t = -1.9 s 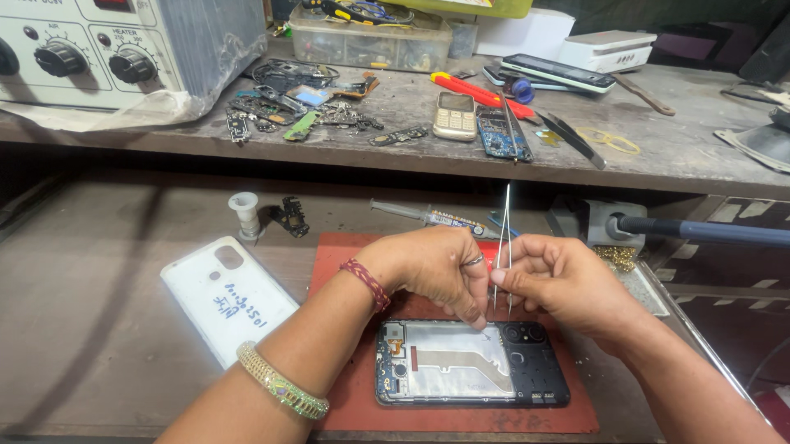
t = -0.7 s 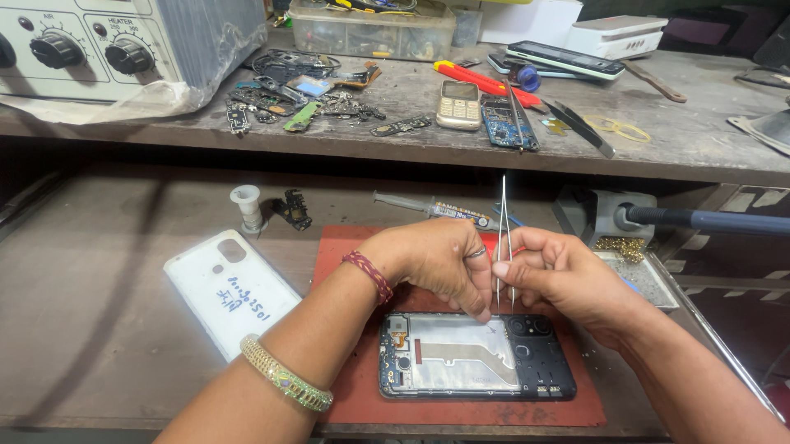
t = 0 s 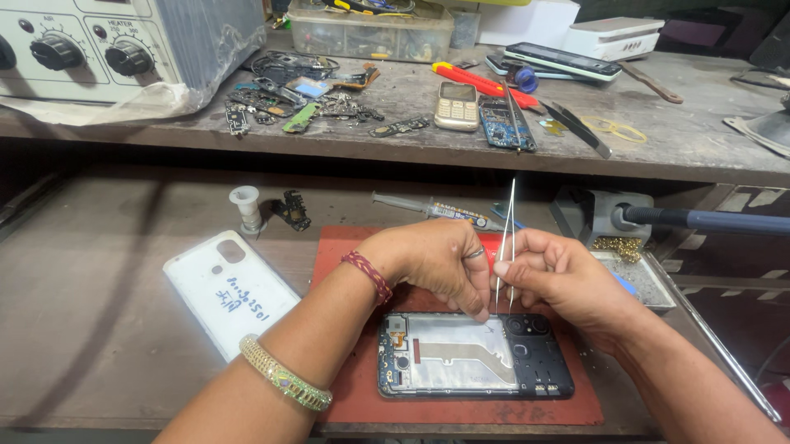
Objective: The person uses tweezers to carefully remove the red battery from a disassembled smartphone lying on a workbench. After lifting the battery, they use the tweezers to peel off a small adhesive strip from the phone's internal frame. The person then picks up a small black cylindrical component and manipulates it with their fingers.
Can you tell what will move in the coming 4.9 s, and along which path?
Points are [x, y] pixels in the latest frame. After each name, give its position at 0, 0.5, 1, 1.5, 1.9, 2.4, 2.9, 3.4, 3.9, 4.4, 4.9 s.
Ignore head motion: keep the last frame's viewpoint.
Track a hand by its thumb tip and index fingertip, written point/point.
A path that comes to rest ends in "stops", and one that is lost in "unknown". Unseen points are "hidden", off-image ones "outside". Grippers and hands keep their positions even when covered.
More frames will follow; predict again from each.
metal tweezers: [507, 242] [504, 239] [508, 236] [541, 232] [571, 225] [585, 232] [583, 238] [586, 231] [589, 220] [591, 204] [582, 204]
disassembled black smartphone: [475, 356] [475, 356] [475, 356] [475, 356] [475, 356] [468, 352] [467, 354] [469, 355] [470, 346] [467, 337] [472, 338]
left hand: [480, 322]/[481, 308] [481, 322]/[481, 310] [477, 318]/[479, 304] [481, 324]/[484, 312] [480, 310]/[482, 302] [489, 314]/[499, 306] [487, 317]/[497, 308] [509, 306]/[509, 305] [505, 295]/[516, 290] [507, 293]/[522, 289] [498, 285]/[525, 285]
right hand: [501, 268]/[497, 267] [495, 273]/[486, 265] [499, 273]/[482, 261] [525, 264]/[524, 258] [558, 242]/[555, 250] [570, 240]/[560, 247] [571, 246]/[556, 252] [575, 240]/[555, 239] [583, 230]/[557, 221] [576, 227]/[553, 213] [565, 234]/[543, 221]

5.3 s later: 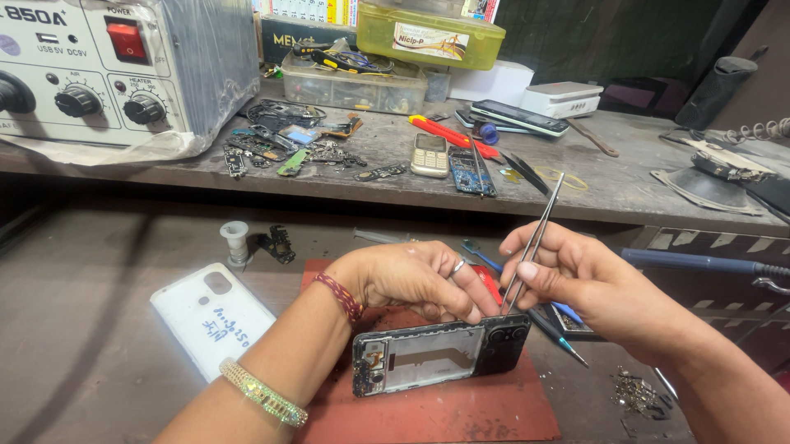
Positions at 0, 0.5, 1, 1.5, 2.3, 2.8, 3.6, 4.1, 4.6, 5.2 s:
right hand: [517, 270]/[502, 259] [520, 270]/[503, 258] [520, 268]/[504, 258] [517, 270]/[501, 259] [512, 273]/[500, 264] [513, 269]/[505, 265] [511, 277]/[500, 275] [516, 274]/[505, 274] [514, 278]/[503, 281] [513, 272]/[510, 273]

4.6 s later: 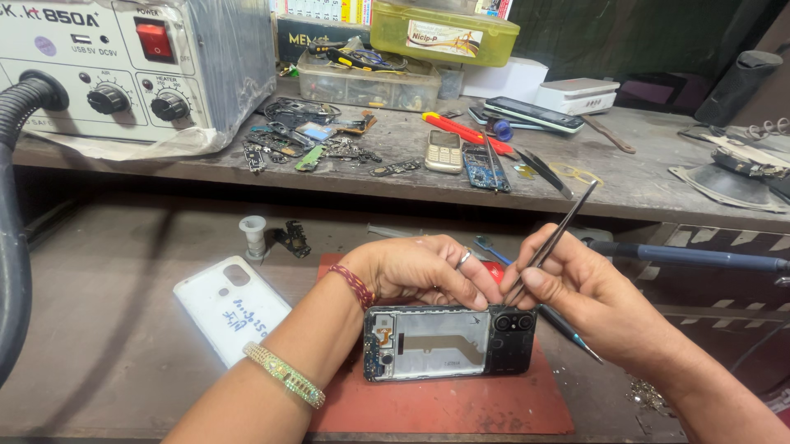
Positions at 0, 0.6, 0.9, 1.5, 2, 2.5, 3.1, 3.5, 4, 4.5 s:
metal tweezers: [551, 243] [546, 241] [547, 242] [548, 244] [553, 243] [553, 244] [552, 242] [565, 245] [526, 313] [543, 349]
disassembled black smartphone: [449, 343] [447, 344] [447, 343] [449, 343] [450, 344] [449, 343] [449, 342] [445, 356] [433, 359] [423, 353]
black and teal precision screwdriver: [563, 326] [563, 326] [563, 326] [563, 326] [563, 326] [563, 326] [563, 326] [563, 326] [549, 314] [537, 303]
left hand: [477, 303]/[491, 299] [481, 307]/[496, 302] [481, 307]/[493, 301] [480, 305]/[494, 304] [483, 302]/[495, 302] [481, 308]/[495, 304] [476, 302]/[493, 303] [468, 317]/[490, 320] [463, 321]/[483, 326] [470, 317]/[474, 320]
right hand: [525, 272]/[514, 274] [524, 266]/[521, 267] [525, 265]/[523, 267] [527, 263]/[525, 266] [531, 265]/[526, 266] [530, 266]/[525, 267] [529, 265]/[522, 262] [549, 264]/[537, 260] [526, 342]/[535, 331] [540, 313]/[546, 302]

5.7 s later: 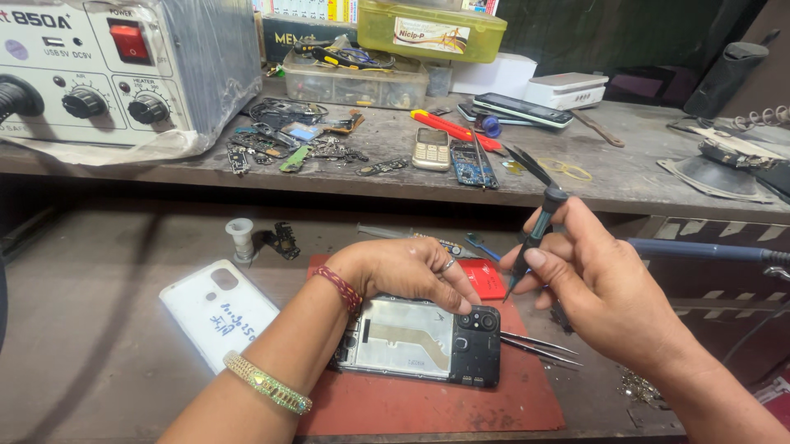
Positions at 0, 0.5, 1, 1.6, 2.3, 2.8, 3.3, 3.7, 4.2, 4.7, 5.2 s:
disassembled black smartphone: [417, 340] [419, 360] stops
black and teal precision screwdriver: [532, 243] [525, 266] [514, 286] [509, 301] [521, 316] [554, 320] [535, 326] [541, 316] [535, 311] [525, 307] [519, 307]
left hand: [459, 313]/[472, 308] [455, 337]/[477, 333] [453, 341]/[475, 332] [456, 340]/[473, 330] [534, 306]/[563, 281] [572, 329]/[556, 292] [544, 321]/[557, 316] [556, 338]/[525, 305] [570, 321]/[541, 295] [534, 331]/[526, 313] [544, 341]/[486, 304]
right hand: [530, 249]/[524, 232] [521, 268]/[521, 256] [509, 291]/[515, 284] [511, 313]/[501, 286] [522, 326]/[499, 315] [509, 342]/[504, 335] [509, 337]/[498, 331] [508, 350]/[503, 342] [508, 336]/[504, 335] [504, 339]/[496, 341] [502, 343]/[490, 341]

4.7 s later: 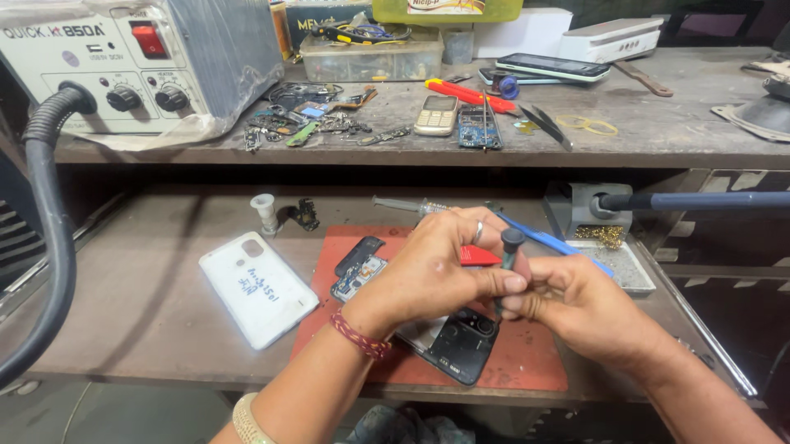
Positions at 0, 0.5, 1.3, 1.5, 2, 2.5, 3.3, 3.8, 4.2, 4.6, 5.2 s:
black and teal precision screwdriver: [506, 265] [506, 266] [521, 266] [521, 269] [509, 264] [520, 270] [525, 269] [527, 277] [517, 269] [520, 265] [527, 275]
left hand: [519, 289]/[514, 273] [538, 301]/[482, 268] [538, 293]/[506, 260] [548, 297]/[521, 261] [517, 277]/[503, 258] [547, 300]/[516, 262] [549, 298]/[524, 278] [518, 261]/[536, 258] [527, 269]/[527, 268] [551, 296]/[501, 268] [527, 260]/[547, 263]
right hand: [507, 303]/[498, 305] [504, 308]/[493, 305] [503, 309]/[496, 299] [506, 312]/[514, 300] [506, 306]/[486, 294] [512, 310]/[501, 308] [504, 313]/[488, 284] [517, 308]/[503, 301] [515, 303]/[508, 315] [513, 316]/[521, 309] [522, 307]/[519, 319]

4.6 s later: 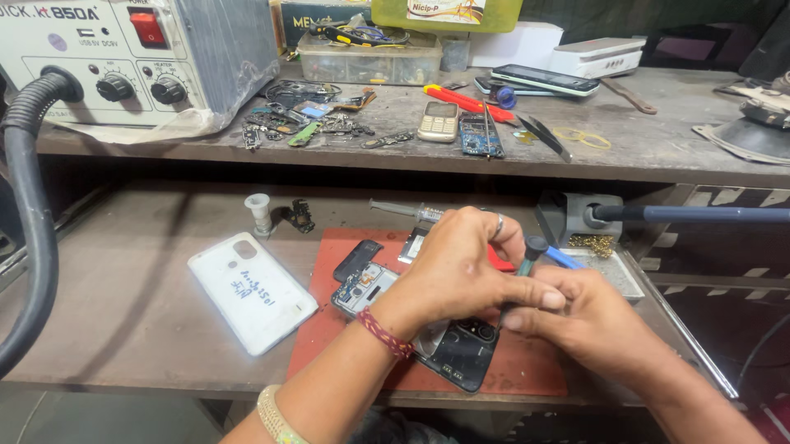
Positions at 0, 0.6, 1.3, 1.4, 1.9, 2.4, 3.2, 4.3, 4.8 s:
left hand: [557, 304]/[506, 274] [532, 267]/[551, 270] [557, 304]/[508, 265] [555, 283]/[524, 260] [550, 280]/[525, 254] [547, 278]/[530, 256] [547, 308]/[497, 268] [545, 300]/[513, 265] [524, 288]/[559, 282]
right hand: [512, 322]/[519, 315] [519, 313]/[516, 324] [519, 310]/[519, 310] [513, 308]/[498, 300] [517, 316]/[503, 305] [505, 311]/[492, 308] [504, 310]/[506, 306] [511, 309]/[507, 306] [510, 306]/[490, 266]

